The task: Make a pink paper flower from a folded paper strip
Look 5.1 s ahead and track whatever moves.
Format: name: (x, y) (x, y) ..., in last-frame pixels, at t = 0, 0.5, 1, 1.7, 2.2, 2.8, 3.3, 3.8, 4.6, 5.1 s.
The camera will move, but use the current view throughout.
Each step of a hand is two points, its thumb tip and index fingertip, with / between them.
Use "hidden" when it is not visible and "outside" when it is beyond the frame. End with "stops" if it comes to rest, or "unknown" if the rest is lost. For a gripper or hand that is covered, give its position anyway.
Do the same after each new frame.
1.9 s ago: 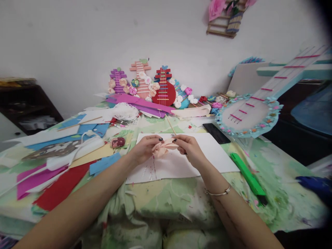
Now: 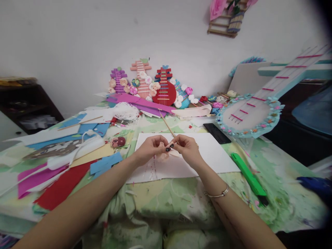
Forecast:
thin wooden skewer: (171, 132) (172, 132) (172, 133) (171, 134) (172, 134) (172, 133) (171, 135) (170, 134) (170, 140) (173, 136)
right hand: (170, 144)/(172, 146) (171, 143)/(173, 146) (172, 144)/(175, 147) (168, 147)/(171, 147) (170, 144)/(173, 147) (171, 145)/(175, 146) (171, 145)/(175, 146) (169, 145)/(174, 146) (168, 148)/(170, 149) (182, 143)/(177, 137)

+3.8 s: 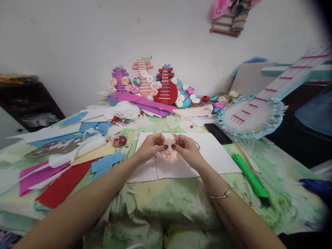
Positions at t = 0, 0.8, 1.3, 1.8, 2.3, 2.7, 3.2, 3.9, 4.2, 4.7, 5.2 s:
pale pink folded paper strip: (170, 153) (165, 155) (165, 157) (165, 158) (164, 157) (165, 159) (164, 159) (166, 157) stops
gold-handled scissors: (190, 145) (188, 143) (186, 146) (181, 141) stops
thin wooden skewer: (172, 134) (171, 140) (175, 136) (176, 143) (175, 143) (175, 144) (175, 144) (179, 145) stops
left hand: (171, 148)/(164, 145) (172, 144)/(168, 144) (171, 143)/(168, 146) (171, 146)/(171, 145) (170, 144)/(170, 143) (170, 144)/(170, 144) (172, 145)/(170, 147) stops
right hand: (171, 145)/(175, 146) (169, 147)/(171, 149) (184, 142)/(178, 137) (180, 145)/(171, 142) (183, 146)/(168, 140) (177, 145)/(172, 143) (176, 145)/(175, 147) (177, 144)/(179, 150) (177, 144)/(180, 151) (172, 144)/(180, 151) (172, 145)/(177, 149)

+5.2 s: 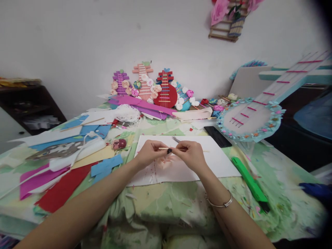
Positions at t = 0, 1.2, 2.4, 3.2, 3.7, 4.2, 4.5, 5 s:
right hand: (171, 148)/(176, 153) (174, 148)/(173, 146) (175, 148)/(175, 150) stops

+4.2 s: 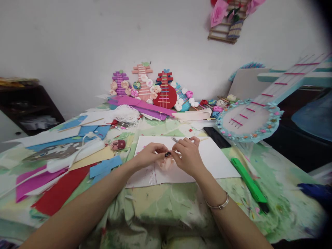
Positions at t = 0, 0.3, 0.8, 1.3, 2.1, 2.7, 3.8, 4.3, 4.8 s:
pale pink folded paper strip: (166, 162) (166, 159) (165, 160) (166, 159) (164, 153) (165, 154) (167, 158) (168, 156) (167, 159)
gold-handled scissors: (179, 142) (179, 142) (179, 142) (179, 142) (188, 147) stops
left hand: (170, 155)/(170, 157) (170, 153)/(166, 155) (170, 154)/(166, 157) (169, 154)/(166, 156) (168, 150)/(165, 149) (169, 152)/(166, 150) (168, 154)/(163, 149) (169, 151)/(166, 149) (169, 153)/(163, 151)

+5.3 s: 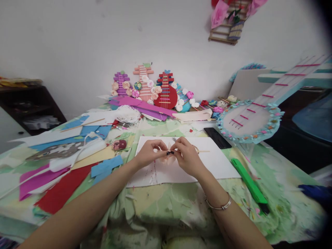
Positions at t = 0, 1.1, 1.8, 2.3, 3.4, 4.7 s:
left hand: (171, 153)/(167, 153) (169, 151)/(167, 153) (167, 150)/(164, 149) (167, 149)/(164, 149) (167, 150)/(162, 148) (168, 151)/(169, 149)

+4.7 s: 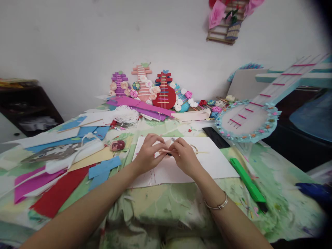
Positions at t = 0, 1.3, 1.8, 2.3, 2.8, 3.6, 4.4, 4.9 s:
pale pink folded paper strip: (165, 154) (165, 156) (164, 156) (164, 156) (169, 157) (169, 162) (167, 159) (165, 161)
gold-handled scissors: (188, 147) (183, 146) (180, 144) (181, 144) (181, 145) (185, 146) (179, 145) (178, 144)
thin wooden skewer: (181, 151) (179, 152) (183, 150) (182, 145) (175, 148) (174, 148) (173, 145) (177, 151)
left hand: (166, 151)/(168, 150) (167, 152)/(168, 152) (166, 153)/(166, 153) (168, 156)/(169, 156) (169, 154)/(169, 154) (170, 153)/(171, 150) (168, 152)/(166, 146) (168, 152)/(169, 150)
right hand: (173, 151)/(170, 152) (176, 151)/(171, 153) (185, 150)/(180, 152) (178, 146)/(177, 146) (171, 150)/(173, 152) (169, 150)/(172, 149) (171, 154)/(172, 147) (173, 151)/(174, 155)

